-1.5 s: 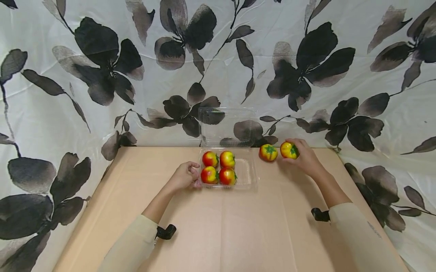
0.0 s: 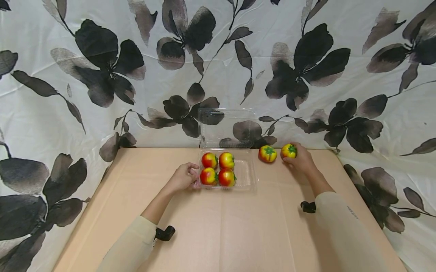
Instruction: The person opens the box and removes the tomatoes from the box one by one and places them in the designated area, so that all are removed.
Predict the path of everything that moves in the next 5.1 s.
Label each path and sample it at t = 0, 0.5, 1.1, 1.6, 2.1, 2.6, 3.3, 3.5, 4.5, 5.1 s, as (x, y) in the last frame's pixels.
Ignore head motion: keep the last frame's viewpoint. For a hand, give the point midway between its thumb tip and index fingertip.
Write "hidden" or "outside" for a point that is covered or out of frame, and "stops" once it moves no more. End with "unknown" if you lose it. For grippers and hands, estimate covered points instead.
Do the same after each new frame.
right hand: (288, 150) (288, 150) (288, 151) (288, 151) (291, 148) (284, 151) (257, 164) (249, 168) (228, 176) (224, 176)

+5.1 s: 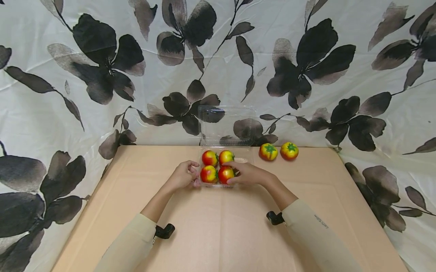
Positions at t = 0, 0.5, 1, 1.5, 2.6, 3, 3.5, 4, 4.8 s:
red and yellow tomato: (226, 175) (226, 175) (230, 173) (234, 173) (261, 165) (275, 160) (293, 154) (308, 150) (314, 153)
right hand: (224, 175) (223, 176) (226, 173) (231, 173) (258, 166) (274, 160) (292, 154) (307, 148) (316, 152)

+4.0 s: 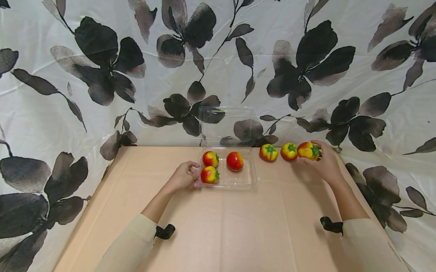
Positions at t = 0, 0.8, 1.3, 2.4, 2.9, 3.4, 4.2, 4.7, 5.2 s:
right hand: (307, 149) (316, 153) (314, 152) (313, 152) (314, 151) (317, 151) (298, 149) (270, 152) (245, 153)

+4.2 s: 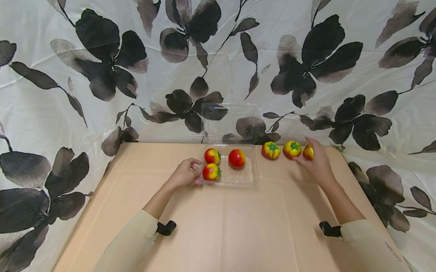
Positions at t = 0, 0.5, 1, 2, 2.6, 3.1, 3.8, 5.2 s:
red and yellow tomato: (237, 158) (237, 158) (237, 158) (235, 160) (236, 162) (237, 161) (246, 154) (279, 165)
right hand: (301, 147) (273, 149) (248, 150) (230, 162) (232, 165) (233, 164) (243, 156) (280, 166)

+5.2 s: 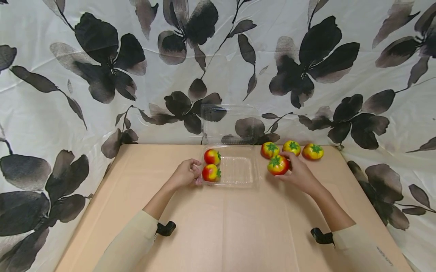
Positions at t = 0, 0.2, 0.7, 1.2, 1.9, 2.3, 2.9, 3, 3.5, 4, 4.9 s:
right hand: (279, 166) (279, 168) (279, 168) (277, 169) (272, 168) (272, 169) (272, 168) (272, 168) (273, 168) (277, 162) (244, 155)

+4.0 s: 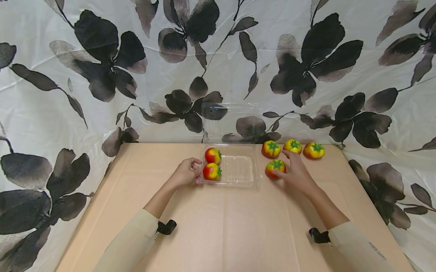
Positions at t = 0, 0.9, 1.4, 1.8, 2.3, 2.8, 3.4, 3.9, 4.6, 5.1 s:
red and yellow tomato: (213, 156) (213, 156) (213, 156) (213, 156) (213, 156) (212, 155) (213, 155) (216, 153) (227, 151) (242, 150)
right hand: (278, 161) (245, 154) (230, 154) (222, 154) (215, 156) (213, 156) (213, 156) (216, 152) (226, 150) (240, 149)

